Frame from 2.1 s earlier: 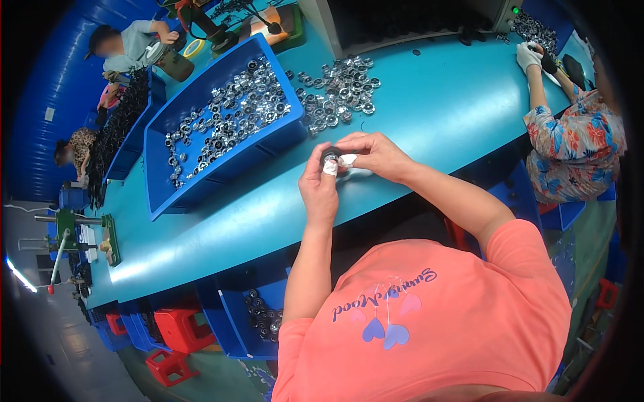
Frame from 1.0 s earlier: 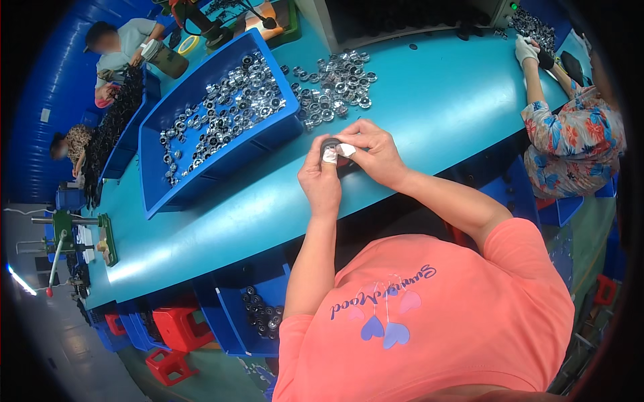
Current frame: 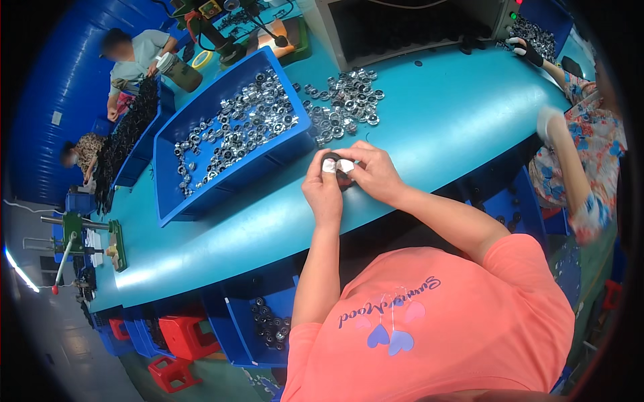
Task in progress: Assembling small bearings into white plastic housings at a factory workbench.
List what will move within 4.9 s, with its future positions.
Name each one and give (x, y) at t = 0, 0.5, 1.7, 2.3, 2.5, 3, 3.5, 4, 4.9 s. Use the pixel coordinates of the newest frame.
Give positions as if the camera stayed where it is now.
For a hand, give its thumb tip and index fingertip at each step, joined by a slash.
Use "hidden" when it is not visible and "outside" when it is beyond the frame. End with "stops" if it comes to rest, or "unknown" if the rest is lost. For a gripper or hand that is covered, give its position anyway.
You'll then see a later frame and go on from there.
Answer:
black rubber wheel with chrome hub: (331, 162) (341, 164) (327, 169) (334, 171) (332, 173) (328, 169) (330, 174) (323, 175) (322, 182)
left hand: (333, 163)/(331, 149) (345, 173)/(331, 150) (336, 177)/(321, 157) (334, 176)/(326, 161) (324, 177)/(323, 163) (337, 177)/(321, 157) (340, 183)/(320, 165) (339, 181)/(318, 165) (331, 190)/(315, 173)
right hand: (345, 163)/(337, 155) (340, 164)/(336, 158) (340, 165)/(327, 160) (342, 167)/(330, 164) (337, 170)/(326, 166) (338, 161)/(327, 160) (335, 170)/(326, 169) (339, 165)/(332, 165) (335, 176)/(327, 169)

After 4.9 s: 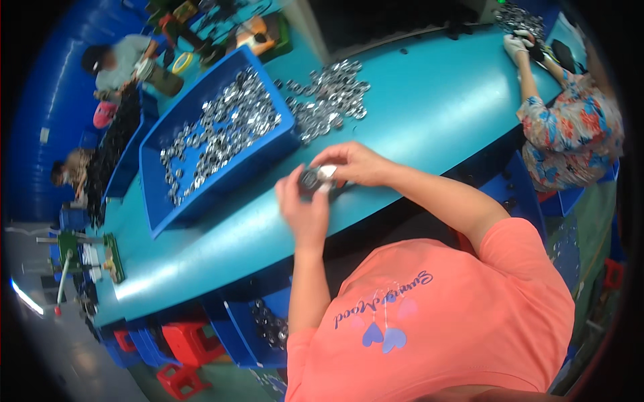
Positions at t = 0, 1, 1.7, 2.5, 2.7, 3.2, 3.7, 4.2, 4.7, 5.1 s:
left hand: (321, 187)/(303, 171) (366, 178)/(372, 168) (428, 201)/(435, 192) (404, 191)/(417, 168) (397, 195)/(411, 177) (385, 204)/(395, 191) (416, 188)/(428, 173) (425, 174)/(437, 160) (429, 166)/(437, 162) (423, 168)/(432, 161)
right hand: (324, 173)/(316, 166) (265, 100)/(254, 95) (353, 44)/(345, 37) (327, 10)/(327, 6) (329, 15)/(328, 9) (329, 20)/(328, 13) (324, 12)/(324, 5) (328, 14)/(328, 7) (331, 19)/(332, 9) (352, 62)/(352, 50)

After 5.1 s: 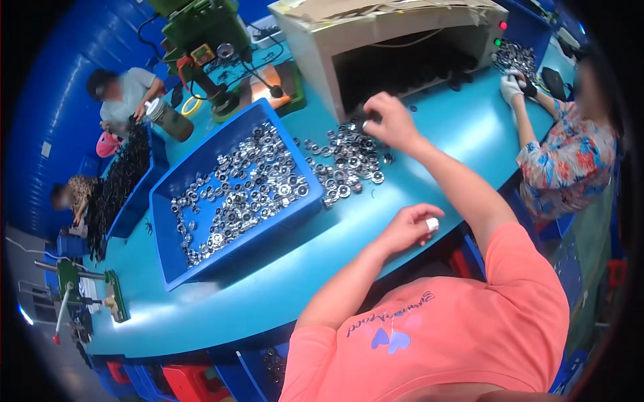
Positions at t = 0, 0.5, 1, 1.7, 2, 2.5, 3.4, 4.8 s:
handful of black rubber tires: (370, 117) (392, 144) (394, 136) stops
black rubber tire: hidden hidden (434, 128) (434, 128) (430, 125) (348, 227) (338, 226) (350, 258)
chrome wheel hub: hidden hidden hidden hidden hidden hidden (332, 166) (376, 246)
left hand: (434, 226)/(442, 218) (429, 226)/(434, 215) (414, 212)/(417, 193) (400, 209)/(403, 192) (401, 206)/(403, 191) (336, 217)/(347, 206) (320, 226)/(340, 210) (368, 262)/(347, 247)
right hand: (367, 125)/(367, 113) (385, 138)/(385, 125) (389, 116)/(387, 109) (434, 115)/(435, 110) (422, 131)/(424, 117) (353, 199)/(341, 188) (339, 167)/(329, 160) (381, 245)/(372, 240)

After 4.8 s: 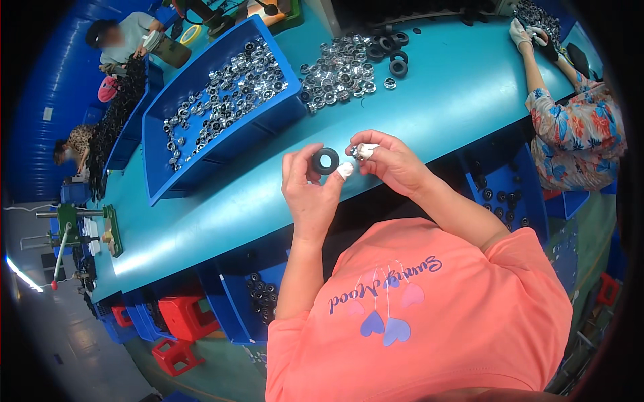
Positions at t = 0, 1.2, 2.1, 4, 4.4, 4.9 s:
black rubber tire: (325, 161) (347, 172) (347, 172) (350, 167) (348, 165) (350, 158)
chrome wheel hub: (356, 152) (356, 167) (348, 175) (350, 168) (348, 165) (350, 158)
left hand: (345, 167)/(322, 147) (356, 186)/(344, 153) (354, 181)/(343, 156) (359, 179)/(343, 146) (361, 175)/(343, 148) (366, 167)/(349, 141)
right hand: (362, 150)/(353, 145) (366, 173)/(360, 160) (365, 174)/(356, 159) (355, 171)/(344, 159) (358, 159)/(346, 156) (365, 153)/(353, 148)

